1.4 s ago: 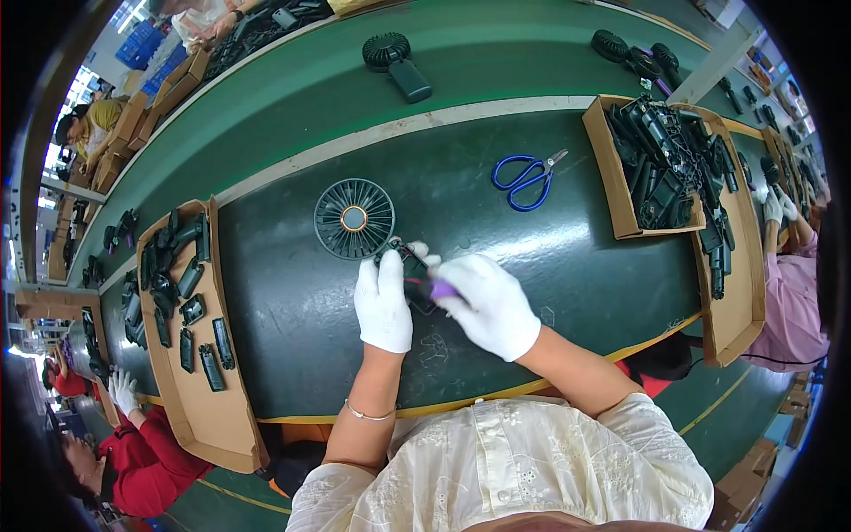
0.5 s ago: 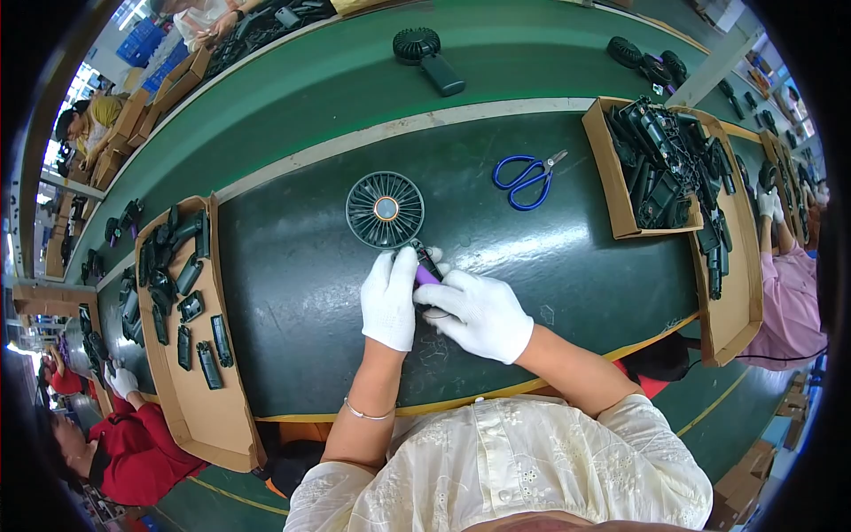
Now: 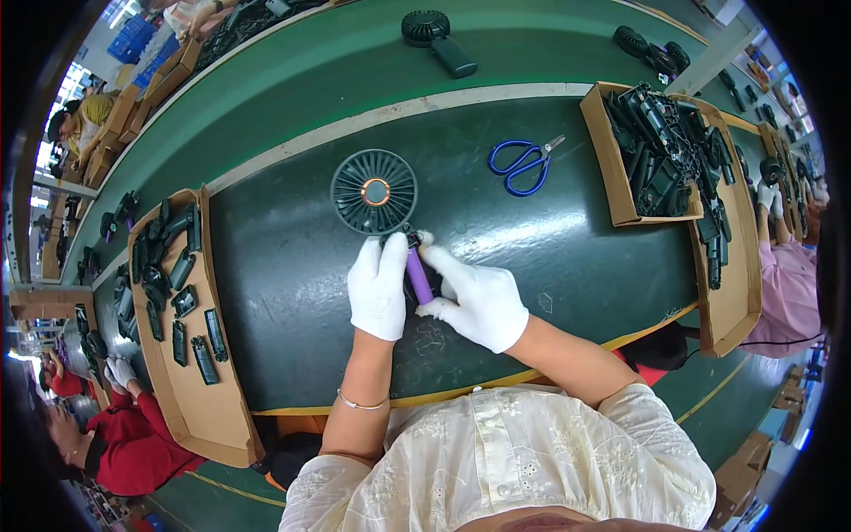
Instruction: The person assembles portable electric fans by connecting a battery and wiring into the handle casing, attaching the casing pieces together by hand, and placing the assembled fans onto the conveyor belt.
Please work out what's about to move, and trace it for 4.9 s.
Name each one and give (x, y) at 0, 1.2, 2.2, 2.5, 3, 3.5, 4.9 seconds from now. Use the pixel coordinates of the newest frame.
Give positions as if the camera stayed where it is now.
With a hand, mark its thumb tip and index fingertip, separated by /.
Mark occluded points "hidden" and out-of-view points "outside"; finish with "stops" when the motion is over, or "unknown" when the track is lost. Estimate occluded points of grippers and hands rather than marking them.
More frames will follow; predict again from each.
dark green handheld fan: (387, 218) (423, 229) (400, 223) (410, 215) (413, 219) (415, 210) (372, 233)
purple battery: (418, 277) (451, 287) (430, 262) (440, 265) (451, 273) (452, 264) hidden
dark green handle cover: hidden hidden hidden hidden hidden (642, 131) (418, 272)
left hand: (396, 238)/(404, 232) (428, 256)/(442, 234) (409, 245)/(420, 227) (432, 255)/(437, 226) (435, 259)/(439, 229) (437, 248)/(441, 221) (399, 243)/(404, 219)
right hand: (424, 313)/(423, 255) (464, 259)/(450, 255) (438, 275)/(450, 274) (447, 266)/(455, 265) (612, 135)/(632, 105) (630, 128)/(643, 103) (436, 277)/(428, 252)

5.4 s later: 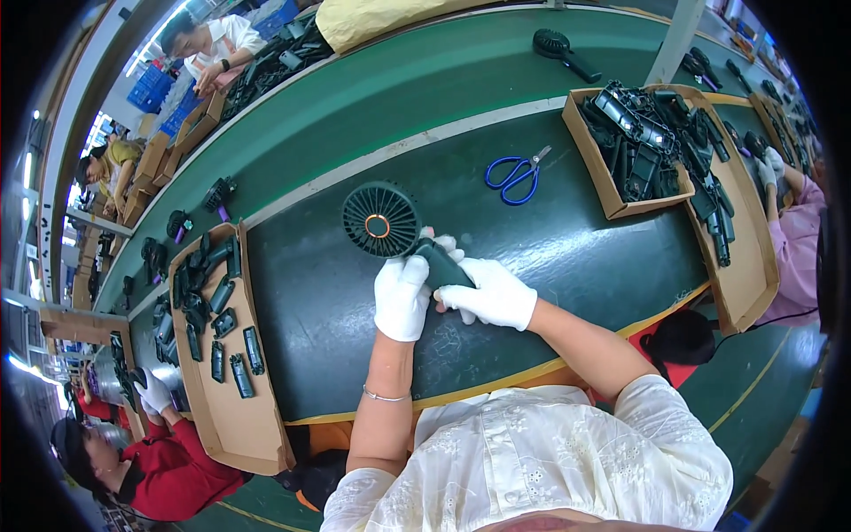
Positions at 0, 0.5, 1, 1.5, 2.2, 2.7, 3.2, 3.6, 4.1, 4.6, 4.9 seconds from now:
dark green handheld fan: (402, 239) (418, 220) (387, 228) (410, 221) (439, 81) stops
dark green handle cover: (443, 270) (446, 260) (412, 268) (430, 259) (449, 99) stops
dark green handle casing: (242, 375) (242, 375) (242, 375) (242, 375) (242, 375) (242, 375) (242, 375) (235, 362) (345, 309) (404, 288) (406, 293)
left hand: (425, 260)/(430, 233) (426, 260)/(434, 222) (394, 239)/(401, 234) (421, 245)/(418, 238) (367, 173)/(325, 158) (382, 263)/(373, 241) (262, 295)/(259, 281) (248, 355)/(234, 359) (336, 282)/(334, 267) (404, 268)/(403, 244) (402, 268)/(403, 250)
right hand: (442, 293)/(445, 293) (455, 255)/(442, 294) (430, 277)/(423, 313) (438, 300)/(433, 320) (440, 307)/(431, 320) (446, 299)/(437, 310) (461, 291)/(450, 297) (465, 292)/(454, 297) (458, 289)/(447, 293) (437, 301)/(439, 310) (440, 302)/(437, 311)

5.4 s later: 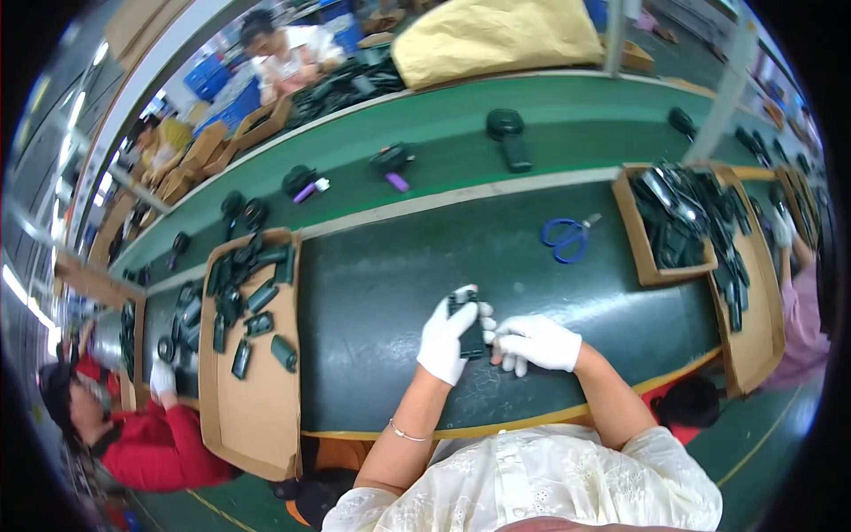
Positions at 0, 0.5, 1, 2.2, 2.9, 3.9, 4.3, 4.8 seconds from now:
dark green handle casing: (467, 326) (473, 331) (470, 330) (468, 317) hidden (509, 373) (445, 333) (471, 339)
dark green fan head with wiring: (255, 213) (255, 213) (255, 213) (255, 213) (311, 224) (466, 324) (508, 280) (523, 279)
purple battery: hidden hidden hidden hidden (277, 233) (435, 313) (527, 354) (524, 360)
left hand: (470, 307)/(472, 291) (452, 305)/(453, 289) (447, 306)/(448, 291) (477, 320)/(478, 302) (311, 222)/(303, 228) (510, 356)/(508, 347) (434, 305)/(454, 301) (473, 330)/(477, 308)
right hand: (497, 341)/(491, 347) (483, 349)/(485, 362) (469, 349)/(472, 354) (498, 338)/(495, 341) (482, 358)/(478, 351) (501, 291)/(482, 293) (517, 258)/(499, 256) (504, 290)/(500, 267)

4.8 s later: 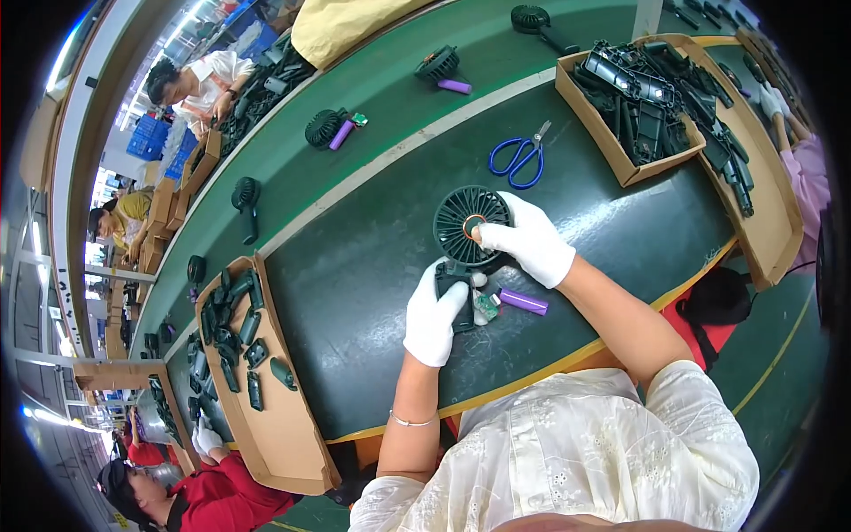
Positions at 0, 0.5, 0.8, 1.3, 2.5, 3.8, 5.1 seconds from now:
dark green handle casing: (455, 298) (477, 319) (480, 311) (442, 301) (426, 311) (458, 306) (456, 310)
dark green fan head with wiring: (472, 225) (447, 261) (440, 257) (364, 254) (355, 268) (408, 240) (407, 248)
purple battery: (524, 302) (524, 302) (524, 302) (506, 315) (486, 265) (488, 267) (484, 274)
left hand: (458, 286)/(458, 261) (478, 282)/(479, 276) (473, 275)/(475, 268) (422, 274)/(431, 263) (398, 295)/(405, 273) (440, 283)/(445, 275) (428, 273)/(456, 272)
right hand: (477, 235)/(469, 211) (482, 243)/(471, 225) (482, 235)/(473, 224) (475, 307)/(457, 280) (463, 278)/(452, 268) (459, 283)/(455, 276) (474, 280)/(456, 274)

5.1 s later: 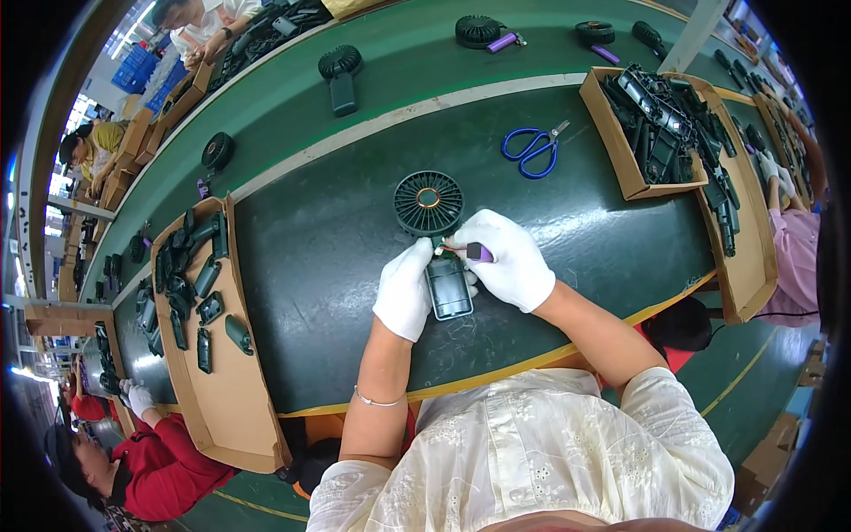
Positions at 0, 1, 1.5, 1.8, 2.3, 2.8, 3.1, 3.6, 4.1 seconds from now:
dark green handle casing: (448, 285) (453, 286) (431, 274) (425, 277) (429, 262) (429, 266) (430, 263) (422, 264) (422, 257)
dark green fan head with wiring: (428, 203) (435, 202) (378, 202) (380, 200) (388, 197) (387, 199) (387, 196) (356, 202) (343, 211)
purple battery: (480, 253) (471, 280) (455, 238) (453, 247) (437, 262) (431, 271) (434, 264) (420, 268) (421, 261)
left hand: (426, 240)/(452, 245) (423, 238)/(449, 241) (406, 238)/(417, 237) (399, 241)/(409, 239) (408, 231)/(422, 231) (409, 237)/(421, 233) (411, 235)/(424, 232) (385, 235)/(401, 228) (382, 237)/(394, 225)
right hand: (471, 256)/(456, 246) (473, 272)/(452, 263) (465, 253)/(454, 220) (460, 272)/(444, 254) (442, 291)/(442, 282) (438, 308)/(435, 290) (437, 311)/(436, 280) (423, 304)/(434, 244) (437, 282)/(449, 259)

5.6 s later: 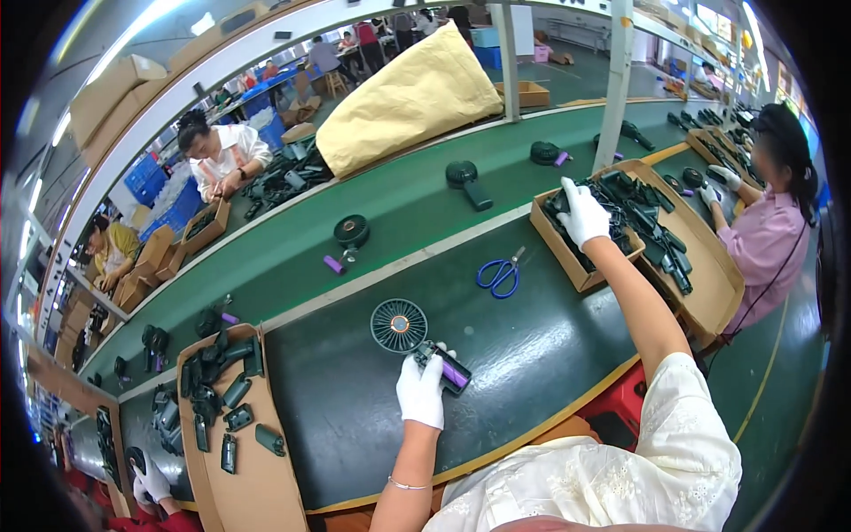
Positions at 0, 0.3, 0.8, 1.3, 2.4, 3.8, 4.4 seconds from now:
dark green handle casing: (445, 368) (444, 370) (435, 364) (439, 360) (448, 382) (365, 299) (345, 262)
dark green fan head with wiring: (399, 325) (393, 328) (380, 324) (396, 316) (395, 335) (353, 260) (330, 236)
dark green handle cover: (560, 206) (510, 284) (491, 339) (444, 355) (452, 378) (365, 299) (345, 261)
left hand: (437, 357)/(434, 346) (431, 359)/(428, 347) (420, 355)/(416, 343) (433, 365)/(424, 339) (428, 368)/(433, 342) (356, 270)/(358, 278) (292, 282)/(289, 275)
right hand: (564, 214)/(567, 177) (519, 279)/(515, 264) (502, 354)/(487, 323) (449, 370)/(438, 334) (459, 375)/(450, 391) (446, 405)/(430, 407) (444, 401)/(427, 404)

